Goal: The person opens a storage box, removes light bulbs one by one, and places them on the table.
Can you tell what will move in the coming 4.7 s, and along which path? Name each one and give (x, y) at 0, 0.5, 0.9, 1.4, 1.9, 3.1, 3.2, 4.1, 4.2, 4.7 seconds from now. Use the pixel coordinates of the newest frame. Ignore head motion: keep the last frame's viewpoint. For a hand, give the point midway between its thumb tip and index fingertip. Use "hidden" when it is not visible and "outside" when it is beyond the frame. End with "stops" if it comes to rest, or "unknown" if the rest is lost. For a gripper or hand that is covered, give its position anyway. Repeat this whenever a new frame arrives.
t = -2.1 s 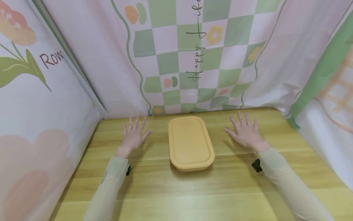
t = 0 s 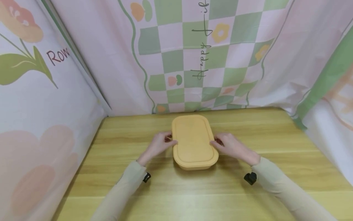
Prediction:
yellow plastic box lid: (194, 140) (194, 140) (194, 140) (194, 139) (193, 138) (180, 139) (177, 140) (160, 147) (158, 147) (151, 149)
left hand: (184, 139) (184, 140) (184, 140) (184, 139) (183, 136) (169, 137) (167, 137) (149, 144) (148, 145) (141, 147)
right hand: (221, 144) (220, 144) (221, 144) (221, 143) (222, 142) (209, 145) (206, 146) (185, 154) (184, 155) (177, 159)

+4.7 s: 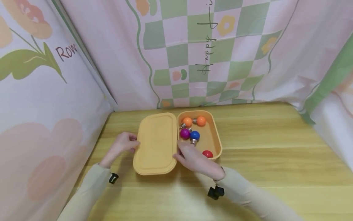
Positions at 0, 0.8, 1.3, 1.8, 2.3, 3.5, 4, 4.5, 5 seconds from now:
yellow plastic box lid: (156, 143) (144, 152) stops
left hand: (147, 141) (135, 152) (135, 154) (133, 151) (132, 152) (146, 140) (165, 130) (178, 131) (184, 132)
right hand: (181, 153) (167, 160) (167, 160) (166, 161) (166, 163) (167, 161) (175, 151) (191, 138) (204, 131)

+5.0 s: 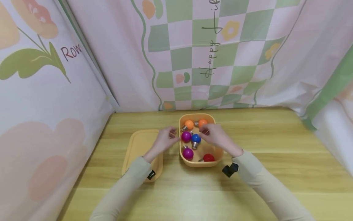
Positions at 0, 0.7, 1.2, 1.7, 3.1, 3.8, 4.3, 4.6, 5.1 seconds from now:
right hand: (206, 134) (215, 127) (215, 122) (212, 119) (211, 123) stops

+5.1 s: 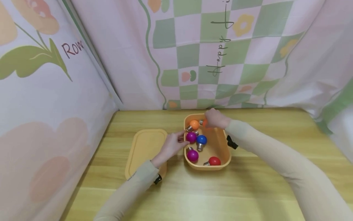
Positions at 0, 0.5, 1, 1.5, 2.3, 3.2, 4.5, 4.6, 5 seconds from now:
orange light bulb: (206, 123) (208, 122) (214, 121) (223, 119) (237, 122) (246, 127) (253, 133) stops
right hand: (215, 124) (219, 124) (224, 122) (233, 121) (246, 124) (256, 128) (263, 133) stops

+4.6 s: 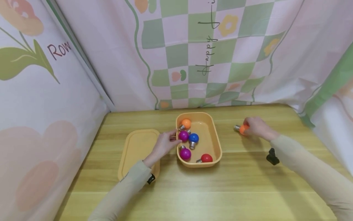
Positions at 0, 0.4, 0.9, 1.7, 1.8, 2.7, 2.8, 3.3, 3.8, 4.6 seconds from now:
right hand: (251, 129) (251, 129) (252, 128) (252, 127) (252, 127) (254, 127) (254, 127) (254, 123) (246, 124) (229, 132)

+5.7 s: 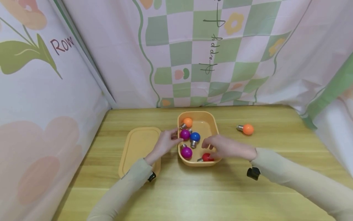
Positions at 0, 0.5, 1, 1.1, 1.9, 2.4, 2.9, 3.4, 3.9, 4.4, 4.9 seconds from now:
red light bulb: (206, 158) (206, 158) (206, 158) (205, 157) (204, 156) (204, 156) (204, 156) (207, 147) (220, 132) (236, 125) (250, 120)
right hand: (213, 153) (214, 156) (213, 157) (213, 157) (212, 156) (212, 156) (211, 156) (214, 148) (227, 134) (243, 126) (258, 120)

